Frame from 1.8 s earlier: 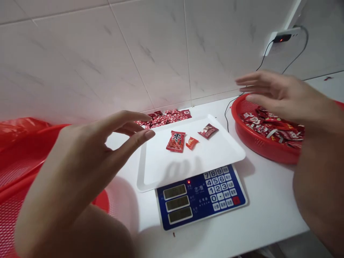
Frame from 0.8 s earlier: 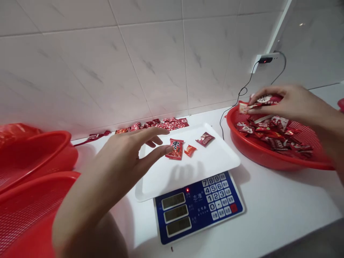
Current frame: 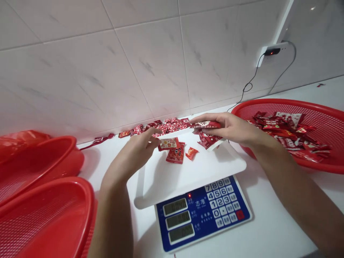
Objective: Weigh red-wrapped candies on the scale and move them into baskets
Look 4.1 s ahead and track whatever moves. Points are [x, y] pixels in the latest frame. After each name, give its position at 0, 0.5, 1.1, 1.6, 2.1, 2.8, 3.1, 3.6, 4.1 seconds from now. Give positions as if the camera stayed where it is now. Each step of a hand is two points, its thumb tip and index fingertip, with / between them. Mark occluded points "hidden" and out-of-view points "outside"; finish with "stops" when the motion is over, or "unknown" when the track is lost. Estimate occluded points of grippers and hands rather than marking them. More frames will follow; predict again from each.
red candy packet with black character: [176, 154] [176, 154] [176, 154] [176, 154] [176, 154] [176, 154] [176, 154] [176, 154] [197, 145]
small orange candy: [191, 153] [191, 153] [191, 153] [191, 153] [191, 153] [191, 153] [191, 153] [191, 153] [199, 153]
red and cream candy packet: [168, 143] [165, 159] [165, 159] [165, 159] [165, 159] [165, 159] [165, 159] hidden hidden
dark red packet with white emblem: [207, 125] [208, 126] [197, 128] [194, 133] [190, 143] [185, 163] [185, 163] [185, 163] [196, 162]
red candy packet with white edges: [213, 140] [214, 146] [202, 145] [201, 150] [205, 159] [226, 134] [225, 134] [229, 147] [223, 161]
left hand: [157, 138]/[161, 136] [160, 138]/[164, 135] [195, 152]/[190, 137] [186, 139]/[185, 138] [183, 141]/[189, 143] [180, 155]/[165, 156] [183, 153]/[170, 157] [197, 177]/[177, 136] [207, 156]/[202, 146]
right hand: [198, 132]/[188, 123] [199, 137]/[187, 126] [192, 136]/[179, 124] [190, 140]/[173, 130] [194, 148]/[175, 130] [214, 124]/[206, 107] [214, 124]/[205, 107] [221, 142]/[206, 135] [215, 155]/[193, 135]

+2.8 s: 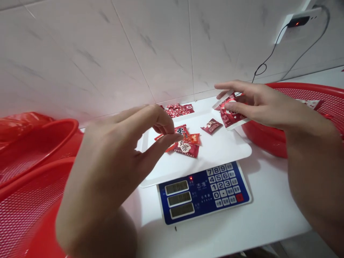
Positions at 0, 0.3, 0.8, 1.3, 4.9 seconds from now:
red candy packet with black character: [181, 132] [181, 132] [181, 132] [207, 126] [67, 175]
small orange candy: [193, 138] [193, 138] [193, 138] [201, 138] hidden
small maroon candy: [212, 127] [212, 127] [219, 124] hidden hidden
dark red packet with white emblem: [187, 148] [187, 148] [187, 148] [219, 144] hidden
red candy packet with white edges: [233, 117] [232, 117] [234, 133] [226, 146] [195, 148]
left hand: [182, 133]/[166, 134] [186, 132]/[171, 136] [199, 161]/[179, 120] [210, 141]/[204, 131] unknown
right hand: [221, 105]/[213, 87] [221, 105]/[212, 86] [226, 126]/[210, 120] [219, 139]/[197, 119] [214, 112]/[199, 108]

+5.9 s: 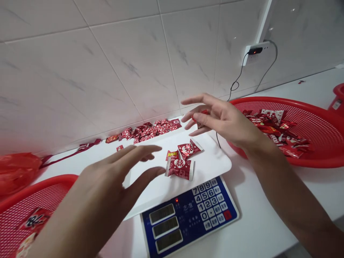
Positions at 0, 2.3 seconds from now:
right hand: [191, 119]/[182, 111] [241, 123]/[239, 124]

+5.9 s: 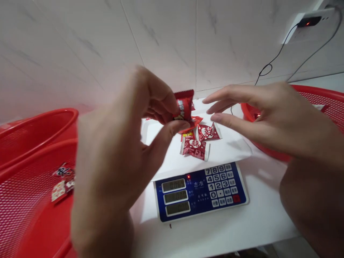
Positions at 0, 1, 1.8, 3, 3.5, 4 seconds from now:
red candy packet with white edges: [195, 148] [195, 148] [203, 145] hidden hidden hidden
red candy packet with white edges: [208, 132] [208, 132] [214, 138] hidden hidden hidden
left hand: [191, 124]/[174, 107] [196, 148]/[193, 124] [212, 155]/[216, 133] unknown
right hand: [211, 120]/[199, 107] [295, 87]/[292, 84] [252, 114]/[232, 101] [309, 78]/[288, 80] [273, 130]/[267, 108] [292, 113]/[272, 105]

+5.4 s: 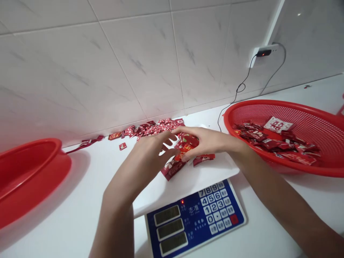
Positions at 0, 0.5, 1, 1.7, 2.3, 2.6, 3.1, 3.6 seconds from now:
red and white candy packet: hidden [190, 124] [179, 133] [155, 157] hidden hidden hidden hidden
dark red packet with white emblem: hidden hidden [193, 155] [201, 151] [199, 172] [189, 149] [190, 144] [184, 159]
orange candy with yellow lettering: [187, 149] [209, 140] [209, 151] [216, 147] [215, 165] [204, 150] [206, 136] [217, 133]
large red packet with green flower: [188, 140] [201, 116] [201, 121] [201, 121] [192, 143] [195, 121] [201, 113] [212, 106]
left hand: [176, 148]/[180, 138] [170, 145]/[170, 145] [189, 136]/[178, 134] [151, 150]/[148, 143] [189, 145]/[195, 139] [187, 143]/[173, 128] [186, 147]/[178, 134] [183, 144]/[181, 139]
right hand: [182, 161]/[166, 136] [190, 129]/[181, 104] [181, 139]/[172, 104] [190, 140]/[182, 121] [184, 160]/[183, 157] [180, 136]/[177, 122] [190, 124]/[189, 110] [194, 120]/[193, 105]

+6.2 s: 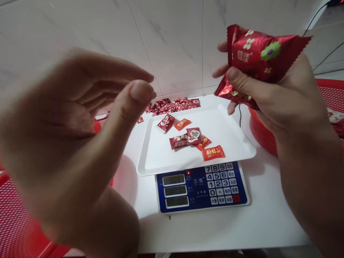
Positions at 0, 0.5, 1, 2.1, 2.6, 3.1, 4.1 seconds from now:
orange candy with yellow lettering: [213, 153] [213, 153] [205, 142] hidden hidden hidden hidden
large red packet with green flower: [263, 56] [248, 67] [232, 85] [210, 116] [230, 87] [214, 94] [188, 130]
small shiny red candy packet: [234, 92] [244, 98] [238, 112] [198, 119] stops
right hand: [221, 73]/[221, 49] [223, 76]/[220, 77] [215, 98]/[219, 96] [195, 110]/[195, 97] [226, 75]/[234, 72] [220, 89]/[207, 60] [231, 88]/[220, 57]

